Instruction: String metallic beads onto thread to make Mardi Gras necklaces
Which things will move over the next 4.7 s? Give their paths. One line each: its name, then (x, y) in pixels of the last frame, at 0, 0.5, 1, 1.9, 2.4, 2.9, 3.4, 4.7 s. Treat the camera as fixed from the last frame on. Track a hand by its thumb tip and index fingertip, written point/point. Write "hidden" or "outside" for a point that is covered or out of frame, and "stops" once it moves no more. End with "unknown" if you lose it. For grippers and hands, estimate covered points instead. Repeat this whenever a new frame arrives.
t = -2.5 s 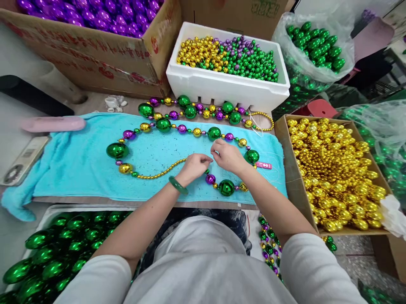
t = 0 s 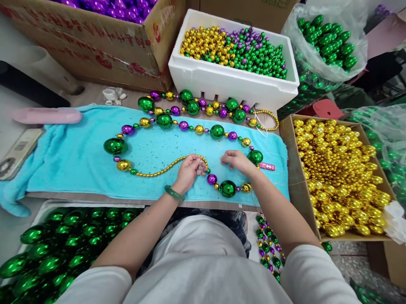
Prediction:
green, purple and gold bead necklace: (184, 152) (183, 152) (184, 150) (189, 156) (192, 144) (204, 143) (201, 144) (198, 151)
small thread snips: (271, 188) (271, 188) (271, 188) (271, 188) (271, 188) hidden hidden (239, 194)
left hand: (203, 159)/(200, 160) (204, 161)/(204, 163) (204, 157)/(205, 159) (194, 164)/(192, 169) (219, 170)/(211, 170) (233, 167)/(224, 167) (234, 162)/(227, 164) (237, 166)/(230, 168)
right hand: (219, 160)/(225, 162) (210, 155)/(217, 158) (210, 159)/(214, 158) (157, 80)/(197, 131) (274, 171)/(268, 172) (263, 173)/(258, 169) (259, 170)/(255, 169) (237, 179)/(226, 177)

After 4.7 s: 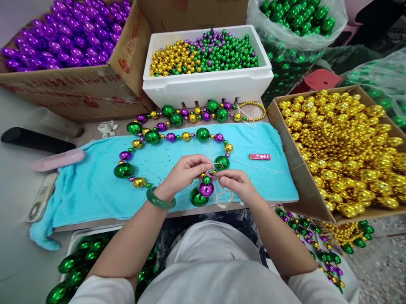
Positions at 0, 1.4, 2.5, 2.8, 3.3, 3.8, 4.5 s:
pink lighter: (259, 156) (259, 156) (254, 153) (259, 149) (226, 168) (220, 169) (219, 171)
small thread snips: (223, 193) (235, 185) (262, 180) stops
left hand: (214, 165)/(212, 169) (217, 169)/(216, 173) (207, 179)/(218, 167) (208, 177)/(217, 165) (210, 178)/(210, 166) stops
right hand: (219, 178)/(213, 178) (228, 169)/(230, 157) (256, 158)/(255, 155) (254, 153)/(249, 150) (226, 161)/(225, 176) (216, 164)/(224, 175) (213, 167)/(223, 177)

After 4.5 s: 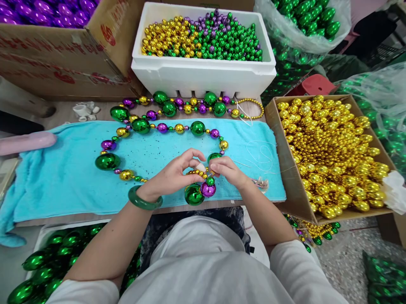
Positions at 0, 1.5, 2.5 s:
green, purple and gold bead necklace: (162, 155) (162, 154) (150, 161)
pink lighter: (214, 171) hidden (247, 149)
left hand: (205, 178)/(205, 164) (200, 179)/(201, 164) (178, 172)/(173, 176)
right hand: (209, 166)/(217, 176) (235, 140)/(232, 150) (190, 168)/(196, 165)

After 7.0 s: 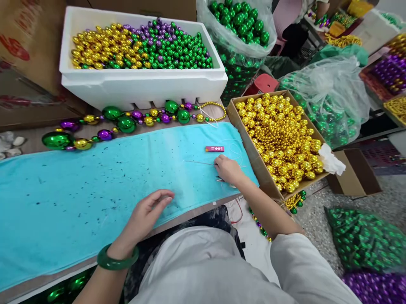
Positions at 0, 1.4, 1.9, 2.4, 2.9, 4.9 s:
thin white thread: (227, 144) (225, 160) (224, 156) (199, 156) (197, 156) hidden
left hand: (172, 197)/(173, 196) (189, 170)/(190, 169) (192, 169)/(193, 166) (192, 169)/(194, 165) (192, 169)/(194, 166) (196, 167)/(200, 167)
right hand: (216, 166)/(216, 164) (229, 159)/(226, 161) (223, 154)/(224, 157) (199, 152)/(202, 154) (197, 153)/(202, 155) unknown

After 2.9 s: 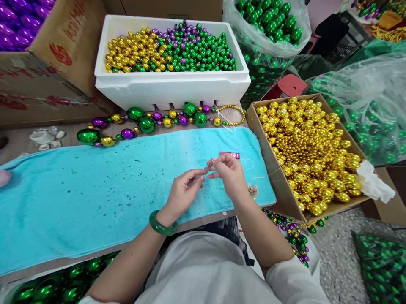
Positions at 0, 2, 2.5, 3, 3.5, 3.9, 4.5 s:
left hand: (205, 177)/(207, 173) (209, 174)/(213, 173) (209, 170)/(210, 171) (213, 170)/(211, 170) (215, 169)/(231, 161) (299, 188)/(296, 186) (303, 192)/(301, 178)

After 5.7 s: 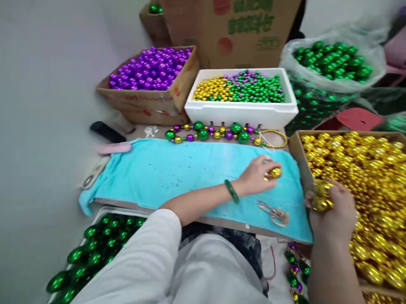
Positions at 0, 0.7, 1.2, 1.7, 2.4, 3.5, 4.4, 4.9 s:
large gold bead: (276, 173) (190, 148) (179, 151) stops
large gold bead: (269, 176) (208, 162) (182, 157) stops
large gold bead: (320, 190) (219, 158) (187, 147) stops
large gold bead: (320, 203) (193, 147) stops
large gold bead: (328, 203) (232, 167) (197, 154) stops
left hand: (274, 179)/(282, 168) (188, 152)/(192, 144) (169, 125)/(173, 119) (168, 95)/(174, 86) (162, 86)/(169, 79) (162, 91)/(164, 86) (171, 90)/(170, 86) (169, 91)/(170, 87)
right hand: (329, 188)/(326, 183) (192, 151)/(193, 143) (201, 137)/(204, 136) (167, 81)/(169, 83) (165, 87)/(169, 86) (164, 78)/(168, 73) (201, 148)/(206, 145) (204, 142)/(209, 138)

